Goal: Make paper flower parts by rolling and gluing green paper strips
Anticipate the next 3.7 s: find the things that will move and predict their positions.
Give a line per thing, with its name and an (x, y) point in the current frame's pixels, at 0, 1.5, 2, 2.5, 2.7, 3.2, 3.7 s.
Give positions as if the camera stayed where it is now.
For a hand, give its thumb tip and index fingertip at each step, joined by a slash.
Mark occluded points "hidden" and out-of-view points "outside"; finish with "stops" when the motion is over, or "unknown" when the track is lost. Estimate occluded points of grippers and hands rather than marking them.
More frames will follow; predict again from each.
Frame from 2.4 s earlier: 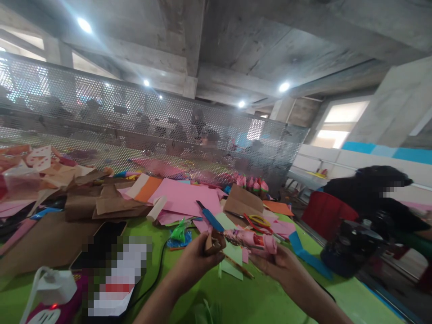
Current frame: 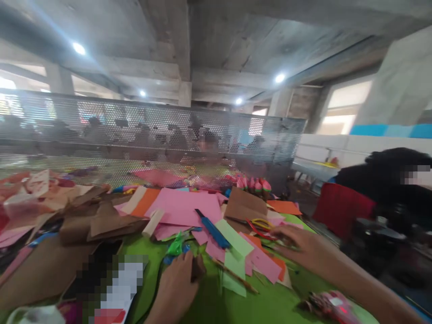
stack of pink and colored paper sheets: (187, 206) (187, 206) (182, 202) (178, 198) (184, 191) (170, 181) (160, 178)
left hand: (193, 279)/(194, 263) (196, 272)/(196, 248) unknown
right hand: (276, 246)/(269, 237) (188, 210)/(188, 207) unknown

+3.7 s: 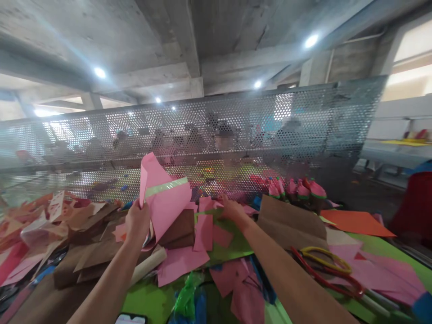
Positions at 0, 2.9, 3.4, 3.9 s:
stack of pink and colored paper sheets: (162, 195) (193, 232) (184, 233) (170, 231)
left hand: (145, 204)/(148, 202) (194, 271)/(192, 234) (207, 263)/(210, 245) (234, 272)/(232, 236)

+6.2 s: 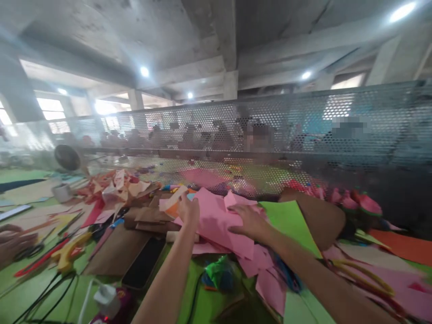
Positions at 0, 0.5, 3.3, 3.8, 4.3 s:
stack of pink and colored paper sheets: (217, 219) (211, 203) (234, 184) (220, 205) (228, 218)
folded brown paper: (155, 218) (155, 218) (181, 196) (165, 203) (148, 211)
left hand: (198, 197)/(192, 192) (171, 194)/(168, 194) (198, 199)/(206, 193) (214, 235)/(215, 223) unknown
right hand: (229, 229)/(227, 208) (223, 222)/(225, 216) (256, 199)/(259, 198) (239, 218)/(240, 212) (234, 241)/(235, 226)

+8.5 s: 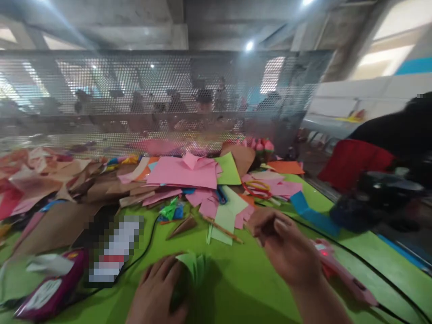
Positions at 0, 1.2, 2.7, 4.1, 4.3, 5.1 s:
brown paper cone: (183, 227) hidden (188, 229) (195, 226) (200, 231) (202, 232)
light green fringed paper roll: (192, 270) (209, 221) (219, 225) (213, 232) (220, 233) (224, 223)
left hand: (172, 299)/(182, 268) (210, 217)/(205, 223) (182, 233)/(183, 225) (220, 231)/(210, 230) (221, 235)/(213, 229) (220, 240)/(216, 237)
right hand: (273, 225)/(258, 227) (221, 243)/(220, 226) (222, 231)/(220, 238) (213, 241)/(212, 238) (215, 240)/(217, 237) (226, 222)/(230, 225)

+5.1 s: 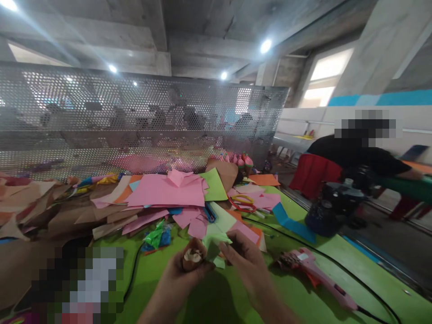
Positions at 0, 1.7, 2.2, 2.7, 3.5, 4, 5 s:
brown paper cone: (193, 256) (197, 259) (192, 251) (187, 249) (190, 253) (182, 249) (186, 248)
light green fringed paper roll: (216, 243) (230, 242) (229, 238) (220, 240) (215, 247) (211, 242) (214, 238)
left hand: (213, 263)/(209, 259) (210, 269)/(209, 261) (215, 255)/(205, 255) (210, 250)/(200, 251) (207, 260)/(199, 257) (200, 250)/(194, 250) (209, 244)/(196, 251)

